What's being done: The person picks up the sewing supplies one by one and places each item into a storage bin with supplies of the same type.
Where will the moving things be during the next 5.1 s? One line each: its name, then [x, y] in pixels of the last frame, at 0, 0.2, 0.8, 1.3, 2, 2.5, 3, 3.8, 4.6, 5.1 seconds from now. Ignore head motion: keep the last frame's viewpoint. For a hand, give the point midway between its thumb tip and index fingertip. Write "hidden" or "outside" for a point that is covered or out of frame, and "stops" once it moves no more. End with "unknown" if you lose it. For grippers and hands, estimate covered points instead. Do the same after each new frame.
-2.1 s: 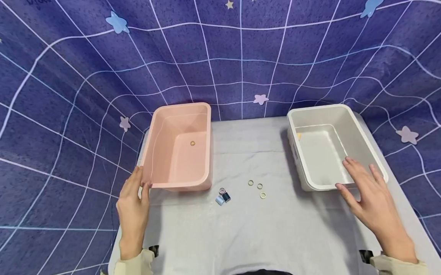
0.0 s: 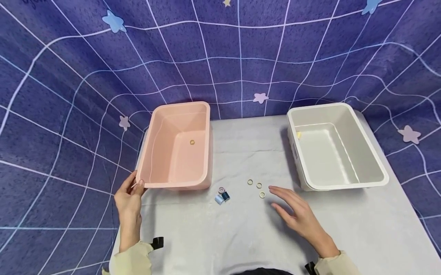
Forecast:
shiny gold thimble ring: [262, 195] [262, 195] [262, 195] [262, 195] [262, 196] [262, 197] [260, 195] [250, 183] [237, 166] [230, 157]
right hand: [266, 199] [265, 198] [261, 196] [259, 197] [255, 197] [255, 197] [253, 196] [244, 183] [231, 166] [223, 157]

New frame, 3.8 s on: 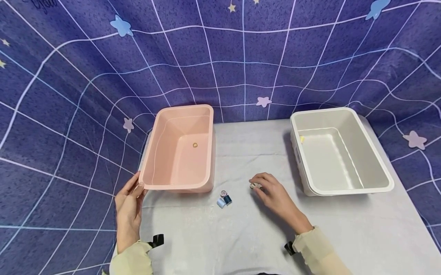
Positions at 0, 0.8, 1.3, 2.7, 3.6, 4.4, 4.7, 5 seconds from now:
shiny gold thimble ring: [253, 186] [240, 168] [233, 160] [214, 152] [195, 146] [187, 141] [183, 139] [181, 140]
right hand: [247, 186] [233, 169] [226, 160] [206, 153] [189, 147] [180, 142] [176, 141] [174, 141]

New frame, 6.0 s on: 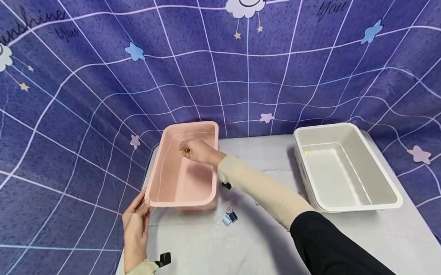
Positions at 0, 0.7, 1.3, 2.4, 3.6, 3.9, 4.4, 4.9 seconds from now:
shiny gold thimble ring: [185, 151] hidden hidden [196, 159] stops
right hand: [176, 153] [179, 153] [181, 154] [214, 162] [262, 194] [263, 201] [263, 208] [263, 208]

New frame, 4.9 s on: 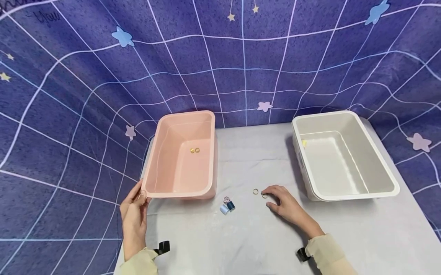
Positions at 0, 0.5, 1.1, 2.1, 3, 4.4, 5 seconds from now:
bronze thimble ring: [265, 196] [265, 196] [264, 195] [260, 188] [246, 171] [223, 152] [208, 147]
right hand: [260, 199] [260, 197] [258, 196] [255, 187] [240, 171] [216, 151] [202, 147]

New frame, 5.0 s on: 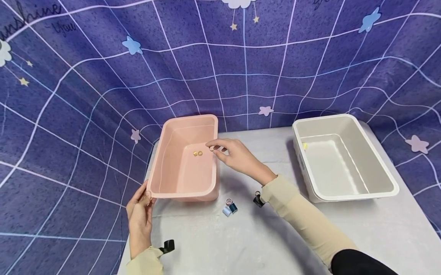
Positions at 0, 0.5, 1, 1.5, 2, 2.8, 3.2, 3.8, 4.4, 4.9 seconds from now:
bronze thimble ring: [211, 148] [204, 145] [199, 141] [197, 139] [194, 140] [194, 159] [194, 168] stops
right hand: [205, 148] [199, 145] [194, 142] [192, 140] [188, 140] [180, 132] [184, 133] [192, 133] [204, 135] [215, 141]

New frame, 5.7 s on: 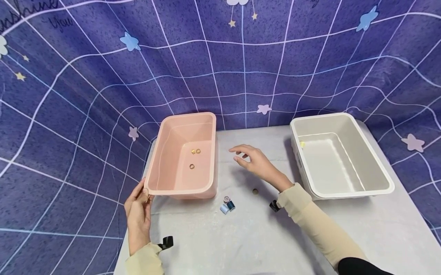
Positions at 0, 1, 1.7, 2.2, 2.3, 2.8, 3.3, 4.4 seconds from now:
bronze thimble ring: [255, 191] [255, 191] [255, 191] [255, 192] [255, 192] [254, 190] [251, 182] [229, 154]
right hand: [227, 155] [244, 180] [248, 192] [249, 192] [249, 193] [248, 191] [246, 182] [224, 154]

